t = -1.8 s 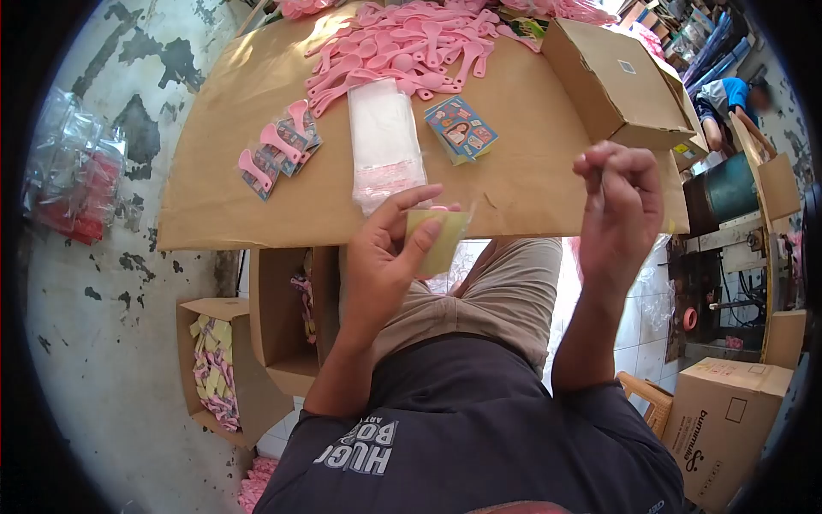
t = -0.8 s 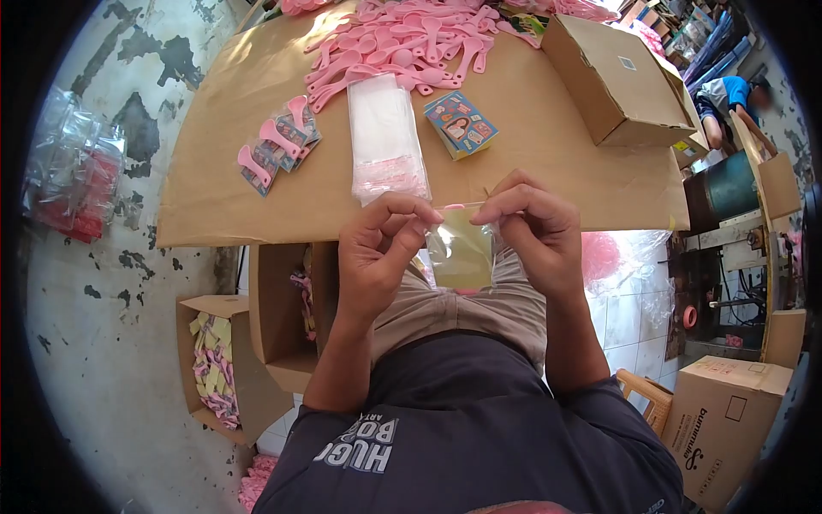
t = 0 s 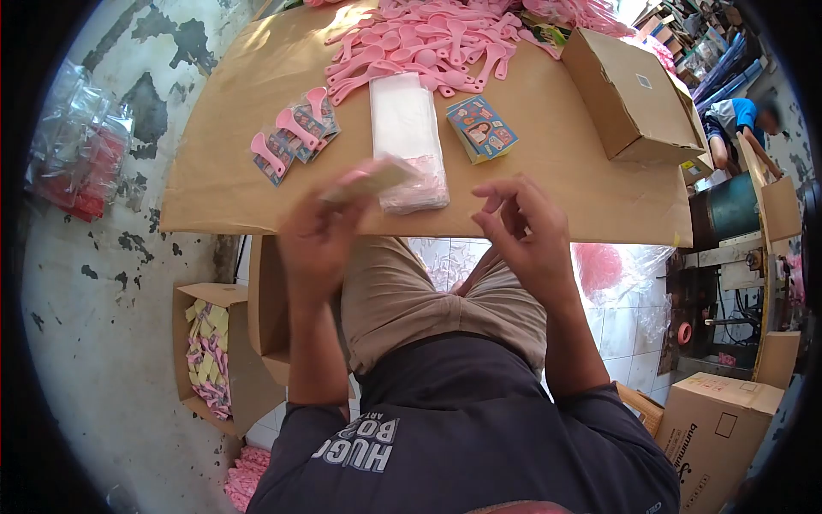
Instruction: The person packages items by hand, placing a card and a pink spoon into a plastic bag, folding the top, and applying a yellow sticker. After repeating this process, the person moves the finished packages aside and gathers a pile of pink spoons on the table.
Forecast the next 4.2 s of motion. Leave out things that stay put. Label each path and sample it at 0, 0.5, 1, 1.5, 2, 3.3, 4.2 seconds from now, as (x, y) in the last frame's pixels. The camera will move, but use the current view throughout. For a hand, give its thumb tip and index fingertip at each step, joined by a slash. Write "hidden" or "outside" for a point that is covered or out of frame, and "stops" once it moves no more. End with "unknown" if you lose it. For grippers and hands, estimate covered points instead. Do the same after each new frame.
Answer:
bagged pink spoon with card: (372, 180) (296, 156) (249, 136) (253, 143) stops
bagged pink spoon with card: (268, 155) (261, 154) (226, 133) stops
bagged pink spoon with card: (298, 130) (289, 121) (267, 114) (259, 112) stops
bagged pink spoon with card: (319, 109) (319, 109) (285, 94) stops
blue picture card with yellow back: (482, 127) (482, 126) (510, 113) (525, 114) (536, 116) (475, 190) (479, 218)
clear plastic bag: hidden hidden (405, 140) (406, 139) (362, 128) (383, 173) (441, 199)
left hand: (357, 200)/(352, 161) (336, 148)/(313, 113) (283, 124)/(273, 101) (388, 128)/(374, 134) (348, 123)/(351, 127) (386, 171)/(403, 146) (437, 183)/(459, 166)
right hand: (479, 214)/(482, 191) (488, 130)/(510, 123) (507, 119)/(520, 126) (527, 118)/(528, 131) (538, 120)/(537, 135) (481, 199)/(479, 191) (486, 227)/(483, 224)

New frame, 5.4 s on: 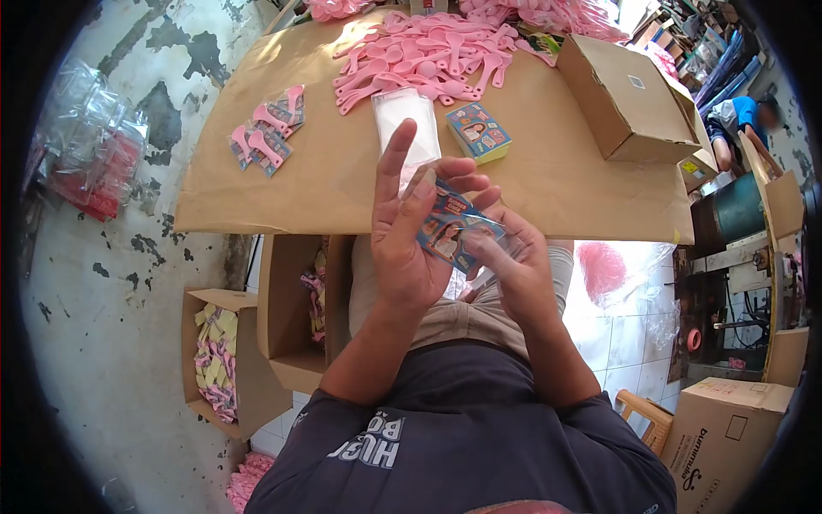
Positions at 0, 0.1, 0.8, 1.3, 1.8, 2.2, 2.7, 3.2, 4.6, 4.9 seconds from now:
blue picture card with yellow back: (456, 227) (455, 229) (340, 189) (324, 184) (325, 182) (328, 182) (326, 186) (317, 192) (369, 182) (387, 187)
clear plastic bag: (460, 227) (461, 229) (358, 200) (330, 187) (331, 187) (335, 187) (333, 191) (326, 195) (382, 187) (400, 192)
bunch of pink plastic spoons: hidden hidden (481, 49) (469, 44) (474, 51) (525, 89) (537, 104) (530, 101) (545, 112) (545, 112)
left hand: (420, 182)/(407, 121) (420, 183)/(413, 124) (335, 167)/(350, 136) (313, 163)/(330, 146) (314, 160)/(333, 145) (317, 161)/(336, 146) (314, 164)/(329, 150) (297, 172)/(312, 155) (340, 172)/(362, 128) (362, 172)/(389, 130)
right hand: (468, 236)/(469, 232) (470, 235)/(471, 233) (449, 213)/(470, 191) (454, 54)/(460, 26) (460, 50)/(467, 31) (518, 88)/(529, 70) (543, 112)/(549, 106) (546, 106)/(548, 100) (508, 244)/(503, 233) (504, 242)/(499, 231)

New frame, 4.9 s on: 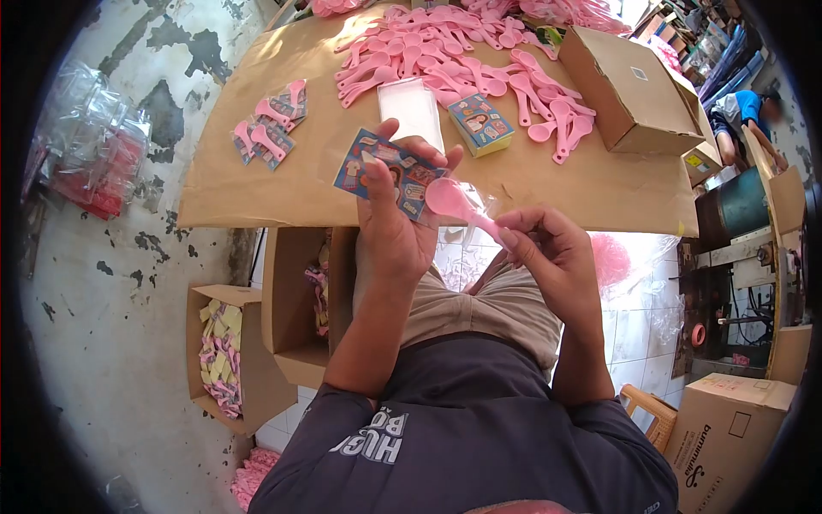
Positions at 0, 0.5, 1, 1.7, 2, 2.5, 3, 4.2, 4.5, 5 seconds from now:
blue picture card with yellow back: (389, 176) (397, 169) (396, 165) (402, 167) (419, 170) (438, 182) (431, 183) (483, 246) (479, 252) (476, 262)
clear plastic bag: (402, 181) (407, 178) (408, 173) (415, 174) (433, 183) (447, 192) (440, 193) (484, 231) (484, 225) (483, 242)
pink plastic spoon: (466, 212) (456, 212) (459, 210) (466, 206) (461, 202) (447, 184) (434, 178) (490, 206) (492, 214) (500, 238)
left hand: (363, 162)/(391, 119) (388, 155)/(412, 121) (399, 153)/(411, 121) (447, 163)/(433, 126) (463, 172)/(456, 136) (437, 166)/(474, 147) (431, 160)/(465, 149) (484, 207)/(493, 182) (487, 214)/(482, 175) (498, 242)/(494, 176)
right hand: (507, 232)/(502, 221) (498, 235)/(491, 223) (504, 232)/(502, 223) (508, 223)/(506, 215) (502, 227)/(501, 218) (494, 228)/(498, 208) (489, 227)/(496, 200) (499, 223)/(514, 184) (521, 202)/(537, 174) (514, 190)/(518, 172)

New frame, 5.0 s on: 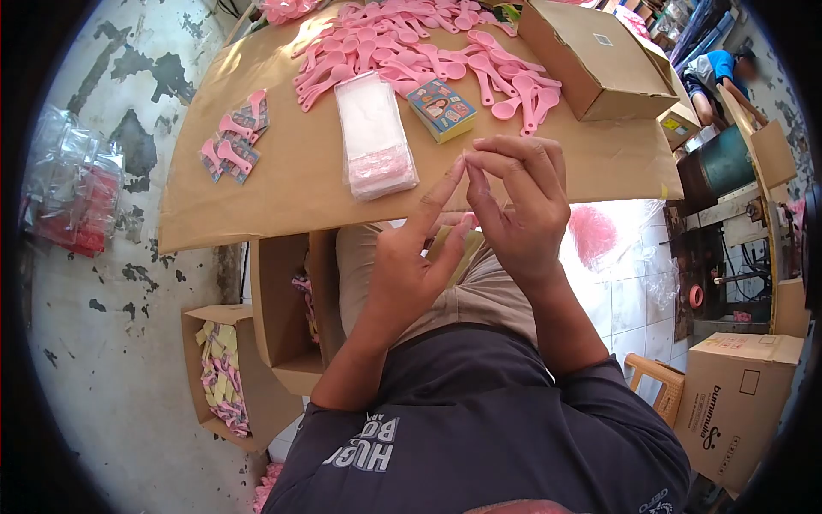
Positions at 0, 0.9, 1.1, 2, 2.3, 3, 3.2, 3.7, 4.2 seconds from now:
blue picture card with yellow back: (446, 251) (438, 234) (442, 234) (452, 239) (436, 222) hidden hidden hidden hidden
clear plastic bag: (450, 229) (438, 229) (442, 229) (451, 233) (433, 216) hidden hidden hidden hidden
pink plastic spoon: (467, 222) (445, 204) (444, 203) (446, 204) (432, 196) hidden hidden hidden hidden
left hand: (466, 226)/(453, 158) (429, 201)/(437, 189) (420, 200)/(429, 185) (432, 213)/(417, 176) (423, 234)/(423, 207) (257, 291)/(255, 279) (280, 274)/(280, 268) (342, 268)/(331, 253) (339, 263)/(327, 248)
right hand: (476, 171)/(477, 151) (467, 195)/(461, 186) (468, 195)/(462, 185) (464, 207)/(469, 197) (455, 218)/(468, 171) (478, 197)/(479, 187) (466, 193)/(466, 183) (455, 165)/(469, 165) (462, 165)/(476, 171)

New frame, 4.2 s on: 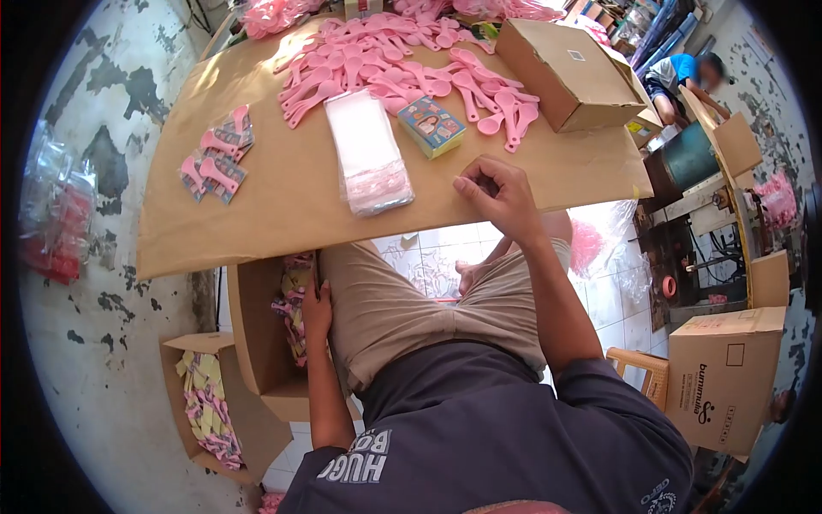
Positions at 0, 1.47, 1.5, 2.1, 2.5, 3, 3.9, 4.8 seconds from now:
blue picture card with yellow back: (432, 123) (432, 123) (432, 123) (431, 121) (433, 121) (476, 131) (476, 152) (427, 180)
clear plastic bag: hidden hidden hidden hidden (366, 150) (365, 149) (304, 138) (364, 151)
left hand: (326, 283)/(312, 268) (331, 276)/(323, 248) (335, 276)/(327, 248) (342, 245)/(334, 233) (288, 268)/(296, 274) (354, 138)/(338, 156) (308, 136)/(313, 147) (367, 156)/(367, 141)
right hand: (458, 179)/(470, 184) (471, 179)/(477, 185) (471, 179)/(478, 185) (441, 122)/(460, 107) (440, 122)/(462, 112) (489, 140)/(491, 152) (492, 159)/(490, 167) (452, 189)/(442, 188)

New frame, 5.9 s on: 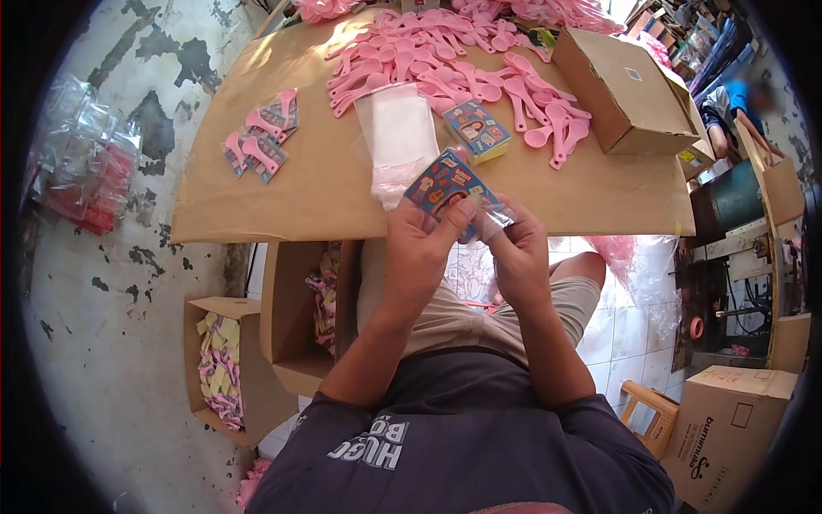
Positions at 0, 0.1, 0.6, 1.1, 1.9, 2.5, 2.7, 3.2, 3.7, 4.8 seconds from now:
blue picture card with yellow back: (455, 197) (446, 204) (438, 197) (364, 197) (382, 186) (398, 188) (406, 199) (426, 202) (475, 233) (481, 271)
clear plastic bag: (434, 188) (431, 198) (442, 204) (377, 207) (391, 192) (405, 197) (414, 206) (432, 212) (480, 251) (486, 247)
pink plastic spoon: hidden hidden (576, 143) (572, 141) (477, 230) (453, 225) (434, 218) (424, 202) (479, 230) (510, 244)
left hand: (469, 197)/(457, 157) (458, 186)/(436, 134) (459, 183)/(453, 131) (349, 171)/(357, 145) (349, 166)/(363, 131) (384, 173)/(391, 138) (377, 172)/(401, 142) (410, 169)/(432, 150) (436, 193)/(494, 177) (488, 256)/(485, 195)
right hand: (478, 210)/(471, 195) (470, 219)/(464, 204) (465, 224)/(492, 202) (566, 141)/(579, 143) (503, 250)/(494, 237) (496, 246)/(495, 233) (481, 244)/(480, 229) (483, 273)/(492, 250) (491, 244)/(477, 225) (520, 206)/(526, 188)

